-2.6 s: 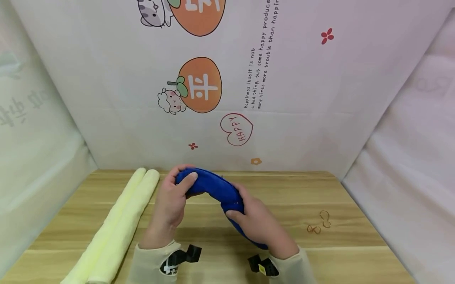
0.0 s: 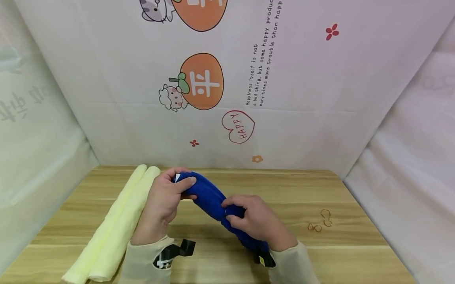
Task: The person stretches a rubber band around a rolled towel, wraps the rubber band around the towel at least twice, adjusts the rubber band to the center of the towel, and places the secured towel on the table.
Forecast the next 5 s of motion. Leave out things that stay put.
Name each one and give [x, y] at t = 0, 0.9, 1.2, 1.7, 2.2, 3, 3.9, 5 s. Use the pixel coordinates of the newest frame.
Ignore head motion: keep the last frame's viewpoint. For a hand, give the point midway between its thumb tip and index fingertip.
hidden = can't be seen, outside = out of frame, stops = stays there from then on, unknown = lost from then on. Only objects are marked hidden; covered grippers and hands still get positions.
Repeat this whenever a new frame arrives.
rolled blue towel: [220, 210] [221, 213] [221, 214] [221, 215] [215, 209] [214, 212] [216, 201] [222, 182]
thin brown rubber band: [224, 216] [224, 219] [225, 222] [223, 224] [214, 216] [212, 219] [225, 208] [222, 182]
left hand: [199, 176] [202, 179] [198, 179] [194, 178] [195, 176] [194, 176] [184, 172] [170, 165]
right hand: [229, 214] [232, 219] [236, 223] [237, 225] [224, 217] [222, 218] [235, 211] [270, 185]

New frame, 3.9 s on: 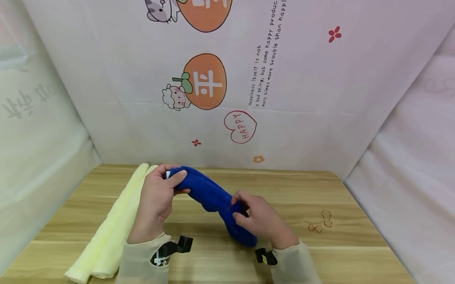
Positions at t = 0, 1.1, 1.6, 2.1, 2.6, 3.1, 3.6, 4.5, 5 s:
rolled blue towel: [218, 200] [225, 182] [232, 183] [181, 184] [218, 191] [226, 185] [230, 183] [239, 182] [264, 174]
thin brown rubber band: [227, 207] [225, 181] [234, 183] [233, 187] [231, 191] [234, 183] [233, 180] [240, 180] [264, 173]
left hand: [187, 171] [173, 164] [185, 169] [154, 165] [187, 166] [183, 164] [190, 169] [194, 178] [224, 168]
right hand: [237, 210] [272, 185] [284, 176] [308, 183] [257, 188] [270, 185] [279, 186] [294, 179] [312, 171]

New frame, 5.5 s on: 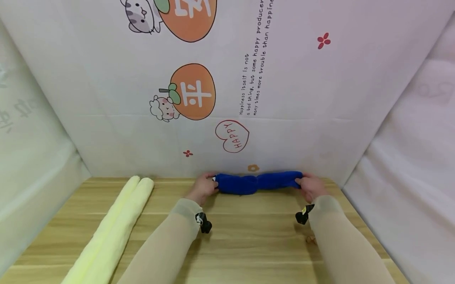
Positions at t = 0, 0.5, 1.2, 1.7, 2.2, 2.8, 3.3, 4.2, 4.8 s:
shorter rolled pale yellow towel: [124, 230] [124, 230] [124, 230] [124, 230] [124, 230] [124, 230] [127, 234] [144, 240] [146, 241]
left hand: [221, 178] [240, 188] [238, 193] [217, 205] [190, 221] [157, 211] [145, 215] [166, 224] [185, 220]
right hand: [303, 176] [279, 179] [276, 180] [266, 184] [256, 198] [253, 202] stops

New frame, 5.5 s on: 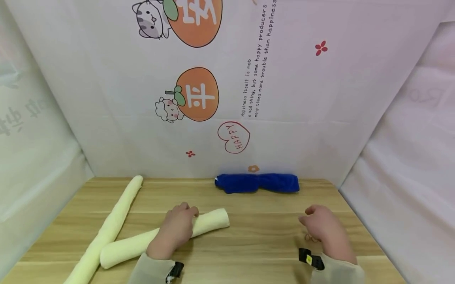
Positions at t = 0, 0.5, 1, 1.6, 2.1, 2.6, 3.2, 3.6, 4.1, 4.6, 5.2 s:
thin brown rubber band: [309, 237] [309, 237] [308, 235] [278, 208] [268, 202] [269, 200] [265, 202] [264, 201] [269, 201] [268, 200] [264, 204]
left hand: [198, 219] [203, 228] [204, 226] [207, 223] stops
right hand: [306, 214] [317, 232] [318, 228] [285, 201] [276, 195] [278, 193] [276, 194] [275, 194] [278, 192] [273, 191] [262, 202]

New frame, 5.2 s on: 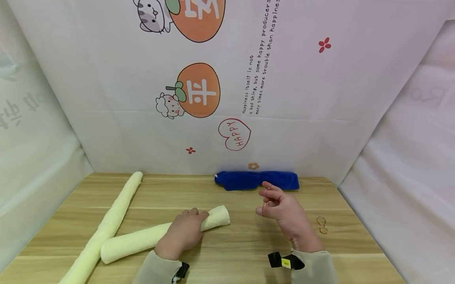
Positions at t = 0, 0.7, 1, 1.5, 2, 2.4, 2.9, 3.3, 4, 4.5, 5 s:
shorter rolled pale yellow towel: [165, 234] [165, 234] [168, 237] [171, 234] [178, 233] [180, 233] [180, 235] [180, 234] [176, 229] [175, 229] [176, 233]
thin brown rubber band: [265, 202] [261, 204] [251, 207] [247, 210] [236, 212] [238, 209] [233, 217] [229, 221] [221, 213] [215, 214] [201, 227]
left hand: [209, 222] [211, 224] [216, 227] [219, 220] [224, 218] [230, 216] [230, 218] [232, 221] [217, 206] [204, 194] [212, 200]
right hand: [262, 199] [256, 198] [248, 204] [241, 207] [232, 211] [234, 206] [231, 217] [229, 221] [230, 213] [234, 243] [191, 260]

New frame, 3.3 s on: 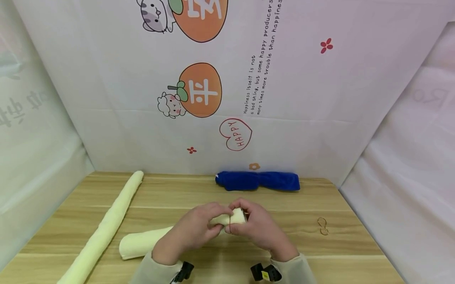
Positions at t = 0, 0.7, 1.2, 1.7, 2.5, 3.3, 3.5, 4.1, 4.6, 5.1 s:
thin brown rubber band: [230, 221] [222, 212] [216, 213] [203, 225] [215, 204] [222, 226] [223, 226] [221, 224] [226, 217] [222, 218]
left hand: [233, 221] [218, 206] [205, 193] [213, 199] [215, 206] [223, 231] [223, 232] [223, 220] [230, 217] [226, 218]
right hand: [230, 221] [231, 213] [235, 242] [192, 258] [236, 198] [225, 228] [227, 230] [230, 218] [234, 210] [234, 222]

